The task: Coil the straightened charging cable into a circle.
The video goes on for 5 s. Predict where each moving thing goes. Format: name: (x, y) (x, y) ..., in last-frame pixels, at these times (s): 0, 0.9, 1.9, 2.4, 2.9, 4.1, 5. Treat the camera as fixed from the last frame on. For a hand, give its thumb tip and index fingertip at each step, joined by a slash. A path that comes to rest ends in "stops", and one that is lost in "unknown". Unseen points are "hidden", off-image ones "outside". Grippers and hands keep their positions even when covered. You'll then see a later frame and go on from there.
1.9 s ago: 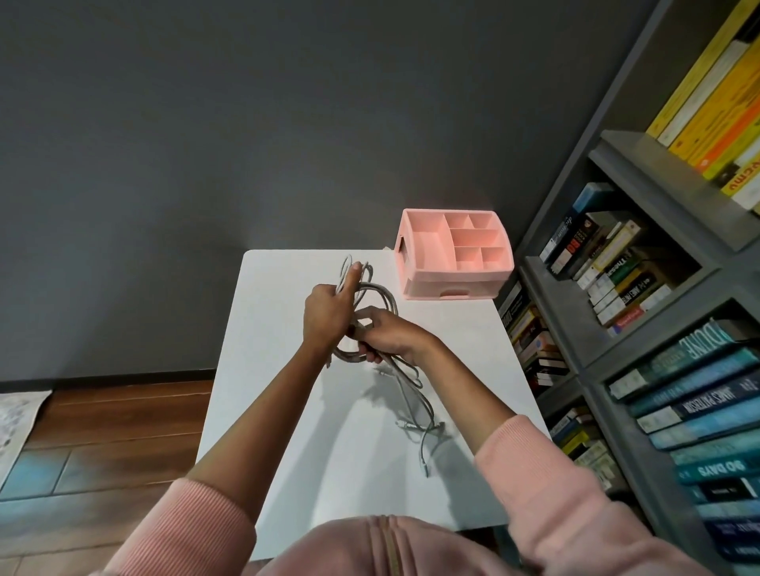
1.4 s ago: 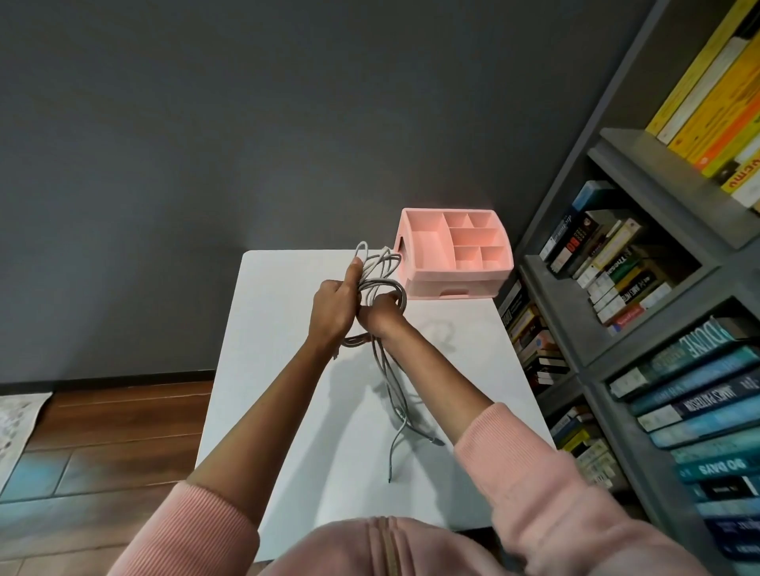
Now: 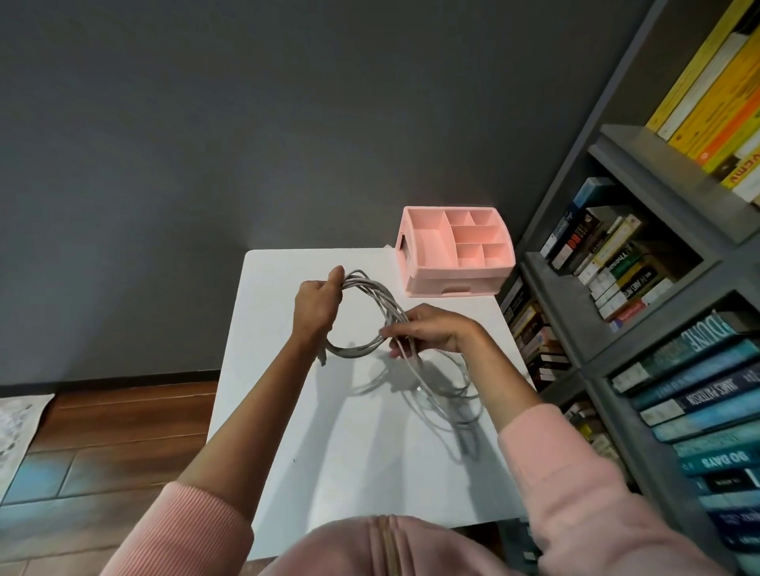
bunch of light grey charging cables: (382, 309) (369, 314) (391, 309) (392, 320) (391, 327) (387, 324) (396, 328)
left hand: (339, 270)/(332, 301) (352, 255)/(342, 299) (356, 257)/(356, 292) (363, 287)/(371, 305) (373, 261)/(371, 292) (366, 288)/(361, 314) (388, 320)/(374, 325)
right hand: (381, 338)/(389, 341) (363, 285)/(370, 302) (386, 246)/(401, 293) (382, 257)/(402, 299) (387, 259)/(401, 308) (413, 293)/(413, 310) (421, 306)/(426, 308)

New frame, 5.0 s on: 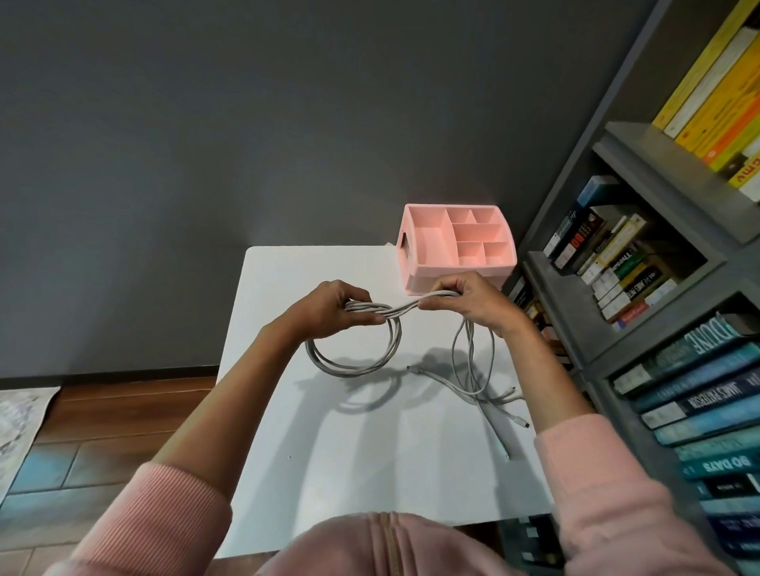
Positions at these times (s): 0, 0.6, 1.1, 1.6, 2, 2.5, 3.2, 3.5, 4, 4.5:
bunch of light grey charging cables: (392, 325) (391, 315) (361, 307) (413, 315) (412, 291) (407, 293) (400, 302) (395, 308) (384, 305) (353, 330)
left hand: (384, 318)/(370, 323) (382, 301)/(347, 314) (346, 297)/(307, 305) (396, 308)/(364, 322) (382, 257)/(365, 282) (377, 254)/(357, 274) (386, 284)/(349, 304) (376, 282)/(339, 302) (364, 278)/(327, 296) (351, 299)/(327, 322)
right hand: (418, 305)/(423, 306) (439, 299)/(449, 294) (509, 297)/(520, 318) (461, 295)/(467, 304) (463, 322)/(454, 343) (450, 334)/(446, 361) (382, 298)/(391, 302) (410, 273)/(391, 322) (366, 330)/(364, 328) (369, 299)/(374, 316)

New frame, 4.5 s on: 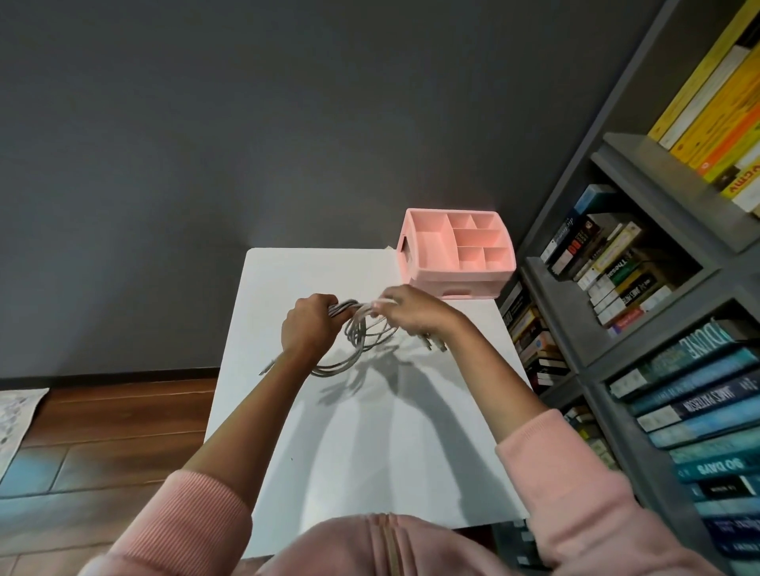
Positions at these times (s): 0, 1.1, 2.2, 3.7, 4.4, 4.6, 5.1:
bunch of light grey charging cables: (359, 333) (343, 321) (370, 344) (397, 358) (381, 346) (377, 334) (391, 332)
left hand: (356, 301)/(332, 324) (320, 268)/(316, 308) (361, 271)/(350, 307) (392, 295)/(365, 320) (368, 286)/(341, 312) (363, 289)/(342, 315) (354, 268)/(348, 313)
right hand: (375, 302)/(380, 318) (444, 359)/(435, 355) (371, 302)/(358, 300) (408, 260)/(357, 309) (385, 342)/(400, 344) (370, 325)/(385, 324) (396, 298)/(408, 318)

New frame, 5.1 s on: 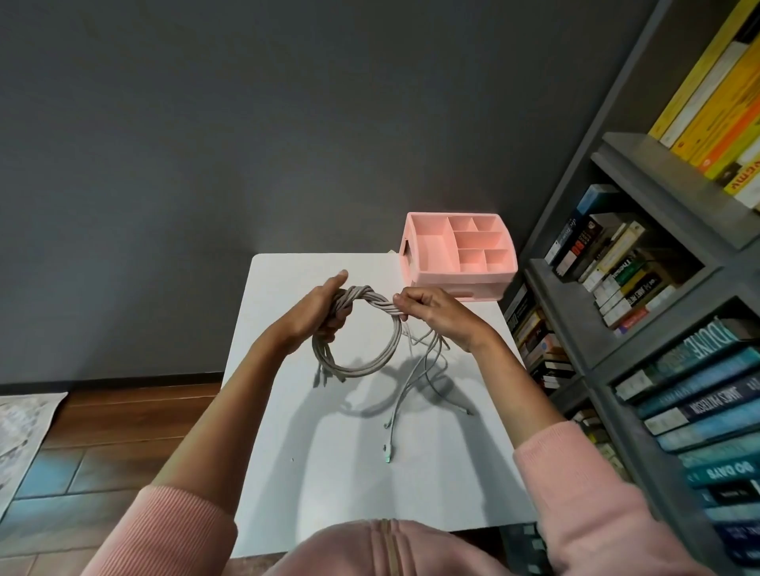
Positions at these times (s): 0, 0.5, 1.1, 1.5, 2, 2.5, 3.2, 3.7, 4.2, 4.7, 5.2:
bunch of light grey charging cables: (386, 333) (388, 346) (380, 341) (364, 324) (365, 322) (391, 321) (388, 317) (351, 329) (337, 325) (333, 327) (365, 338)
left hand: (349, 271)/(343, 314) (371, 304)/(371, 310) (372, 321)/(366, 313) (347, 309)/(342, 308) (348, 302)/(339, 302) (381, 309)/(370, 305) (374, 291)/(359, 290) (331, 293)/(324, 289) (297, 311)/(296, 311) (313, 302)/(292, 300) (338, 300)/(333, 294)
right hand: (391, 299)/(402, 319) (379, 302)/(390, 327) (405, 330)/(411, 323) (456, 302)/(478, 319) (456, 334)/(463, 362) (413, 303)/(420, 305) (387, 296)/(383, 326) (364, 346)/(370, 358) (427, 267)/(429, 283) (444, 352)/(440, 364) (391, 321)/(387, 284)

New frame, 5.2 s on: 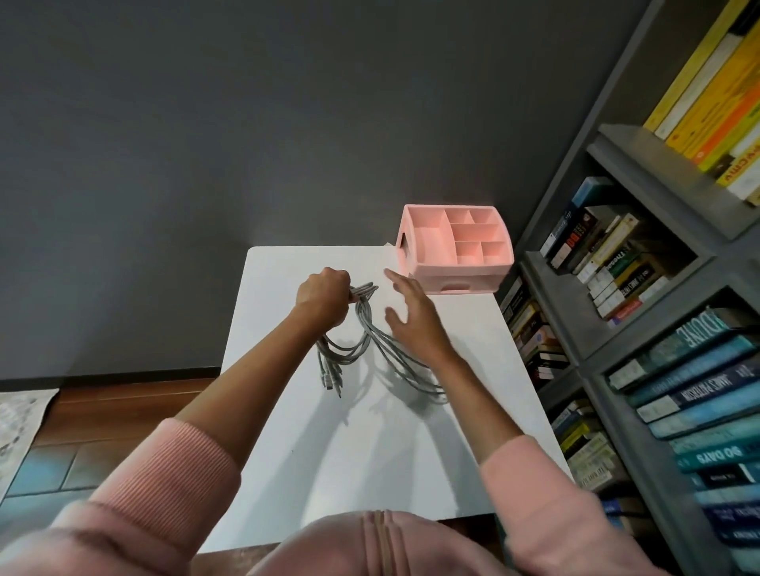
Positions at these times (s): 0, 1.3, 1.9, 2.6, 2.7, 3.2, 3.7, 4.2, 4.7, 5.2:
bunch of light grey charging cables: (365, 329) (372, 321) (369, 315) (372, 293) (373, 293) (364, 311) (366, 337) (363, 342) (381, 348) (372, 355)
left hand: (337, 291)/(331, 285) (358, 290)/(358, 305) (332, 262)/(333, 290) (333, 246)/(333, 268) (332, 245)/(334, 268) (349, 293)/(322, 246) (370, 285)/(353, 291) (352, 281)/(345, 284) (368, 294)/(375, 296) (383, 319)/(364, 307)
right hand: (391, 312)/(386, 275) (381, 290)/(374, 289) (374, 299)/(385, 298) (372, 295)/(369, 292) (375, 290)/(371, 288) (374, 295)/(379, 313) (371, 302)/(382, 321) (369, 300)/(380, 304) (389, 290)/(397, 304) (387, 308)/(398, 321)

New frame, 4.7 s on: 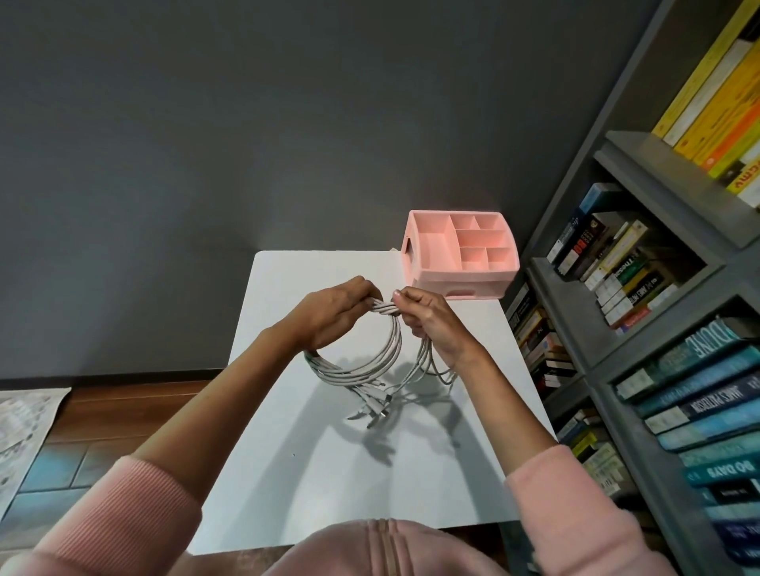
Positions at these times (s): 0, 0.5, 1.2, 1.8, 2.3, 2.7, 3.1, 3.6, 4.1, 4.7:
bunch of light grey charging cables: (382, 354) (373, 360) (357, 334) (394, 341) (390, 349) (389, 339) (371, 332) (349, 327) (323, 320) (361, 345)
left hand: (370, 299)/(377, 302) (384, 325)/(366, 313) (351, 299)/(335, 294) (390, 319)/(373, 314) (380, 311)/(377, 306) (382, 298)/(368, 296) (374, 293)/(364, 285) (331, 296)/(327, 295) (289, 294)/(287, 292) (340, 297)/(344, 287)
right hand: (390, 296)/(398, 310) (389, 314)/(399, 327) (456, 325)/(476, 344) (418, 305)/(426, 314) (374, 323)/(378, 320) (390, 297)/(383, 330) (361, 355)/(362, 365) (388, 316)/(405, 332) (406, 342)/(419, 358) (365, 334)/(380, 280)

